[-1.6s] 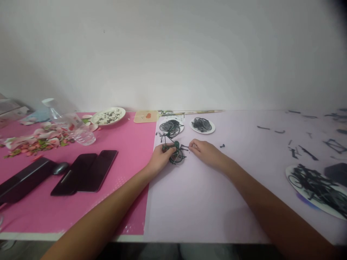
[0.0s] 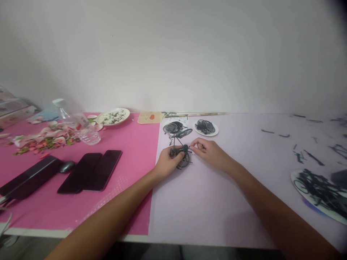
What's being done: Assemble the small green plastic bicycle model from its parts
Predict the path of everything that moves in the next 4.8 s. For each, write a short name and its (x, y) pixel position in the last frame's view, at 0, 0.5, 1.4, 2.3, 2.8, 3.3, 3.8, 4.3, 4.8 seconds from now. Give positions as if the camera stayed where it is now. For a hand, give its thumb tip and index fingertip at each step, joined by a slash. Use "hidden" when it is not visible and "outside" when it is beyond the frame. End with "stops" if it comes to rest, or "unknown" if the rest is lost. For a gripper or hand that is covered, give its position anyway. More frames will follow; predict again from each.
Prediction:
left hand: (185, 152)/(185, 148) (186, 154)/(187, 147) (189, 156)/(187, 148) (190, 159)/(188, 150) (189, 154)/(183, 148) (184, 149)/(179, 145) (185, 150)/(179, 146) (185, 150)/(179, 146) (186, 153)/(181, 147)
right hand: (191, 147)/(193, 149) (187, 147)/(192, 151) (189, 149)/(190, 148) (188, 152)/(190, 149) (191, 142)/(191, 148) (197, 149)/(196, 150) (195, 154)/(195, 155) stops

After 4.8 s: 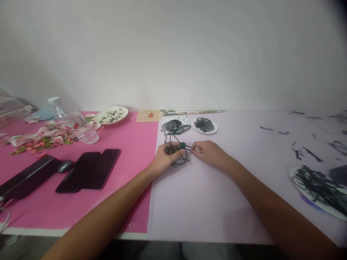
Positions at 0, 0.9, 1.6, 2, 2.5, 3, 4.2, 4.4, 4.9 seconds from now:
small thin black screwdriver: (197, 149) (192, 148) (191, 148) (194, 146) (197, 145) (201, 143) (198, 147) stops
right hand: (193, 151)/(193, 153) (187, 149)/(187, 148) (188, 149)/(184, 148) (191, 148)/(186, 146) (197, 138)/(194, 127) (194, 141)/(189, 141) (190, 146)/(185, 144) stops

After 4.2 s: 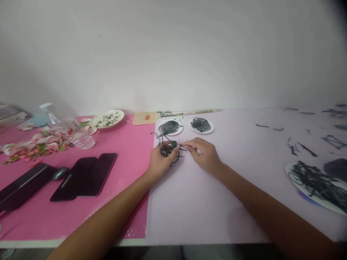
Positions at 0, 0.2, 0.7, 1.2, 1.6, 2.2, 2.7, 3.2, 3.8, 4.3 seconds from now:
right hand: (186, 147)/(181, 145) (186, 147)/(181, 144) (185, 148)/(180, 144) (185, 147)/(185, 148) (187, 146)/(188, 148) (184, 146)/(190, 150) (185, 150)/(186, 148) (185, 147)/(189, 151) (185, 145)/(192, 152) (189, 143)/(188, 146)

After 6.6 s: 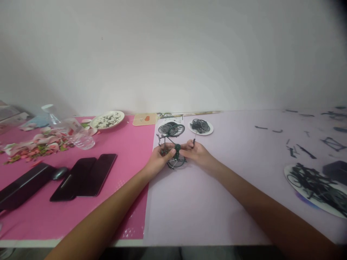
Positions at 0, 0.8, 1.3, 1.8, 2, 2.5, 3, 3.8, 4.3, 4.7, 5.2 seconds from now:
green plastic bicycle model: (171, 146) (176, 140) (178, 141) (174, 144) (171, 142) (169, 140) (158, 137) (167, 136) (167, 136) (174, 140) (177, 144)
small dark pedal piece: hidden hidden hidden hidden hidden hidden hidden (170, 160) (171, 161) (180, 145) hidden
small thin black screwdriver: (194, 142) (200, 137) (202, 137) (195, 145) (192, 147) (189, 144) (178, 152) hidden hidden hidden (203, 144)
left hand: (176, 149)/(175, 147) (171, 143)/(167, 145) (178, 148)/(174, 144) (178, 148)/(176, 147) (176, 148)/(173, 145) (172, 147)/(170, 143) (161, 140)/(158, 138) (169, 144)/(169, 140) (168, 144)/(167, 140) (175, 148)/(173, 143) (179, 152)/(178, 147)
right hand: (181, 151)/(192, 147) (185, 145)/(197, 143) (182, 145)/(197, 144) (180, 155)/(188, 154) (186, 147)/(188, 146) (187, 148)/(188, 149) (178, 158)/(177, 156) (175, 163)/(182, 165) (176, 162)/(183, 162) (182, 147)/(197, 150) (181, 147)/(197, 150)

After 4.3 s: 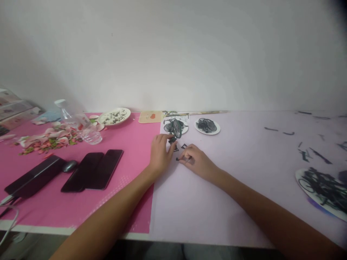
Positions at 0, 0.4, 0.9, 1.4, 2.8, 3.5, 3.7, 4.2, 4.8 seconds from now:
green plastic bicycle model: (174, 134) (181, 139) (185, 142) (185, 144) (188, 144) (187, 143) (187, 143) (175, 137) (172, 136)
small dark pedal piece: (177, 159) (187, 144) hidden hidden hidden hidden hidden hidden hidden
small thin black screwdriver: hidden hidden (211, 144) (213, 144) (213, 142) (213, 142) (212, 142) (203, 142) (198, 151)
left hand: (175, 143)/(174, 138) (182, 147)/(181, 142) (186, 151)/(185, 146) (188, 153)/(186, 147) (187, 153)/(187, 143) (187, 151)/(186, 145) (186, 150)/(186, 144) (178, 143)/(174, 141) (174, 140)/(171, 135)
right hand: (182, 160)/(189, 161) (190, 145)/(204, 150) (189, 146)/(205, 150) (189, 147)/(205, 149) (188, 149)/(206, 150) (188, 147)/(206, 150) (191, 143)/(204, 149) (196, 141)/(195, 146) (191, 152)/(190, 153)

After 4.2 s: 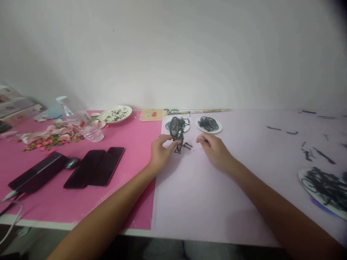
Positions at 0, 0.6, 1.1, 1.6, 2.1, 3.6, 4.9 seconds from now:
green plastic bicycle model: (177, 135) (173, 134) (171, 134) (177, 137) (182, 140) stops
small thin black screwdriver: (205, 140) (200, 149) (197, 147) (200, 144) (195, 150) hidden (199, 146)
left hand: (180, 141)/(176, 139) (176, 138)/(173, 133) (173, 136)/(170, 134) (180, 142)/(178, 138) (187, 148)/(186, 147) (183, 145)/(182, 142) (183, 144)/(182, 143)
right hand: (198, 139)/(198, 144) (193, 151)/(192, 151) (194, 149)/(194, 151) (193, 143)/(192, 143) (188, 149)/(188, 149) (199, 142)/(195, 146) (192, 145)/(191, 145)

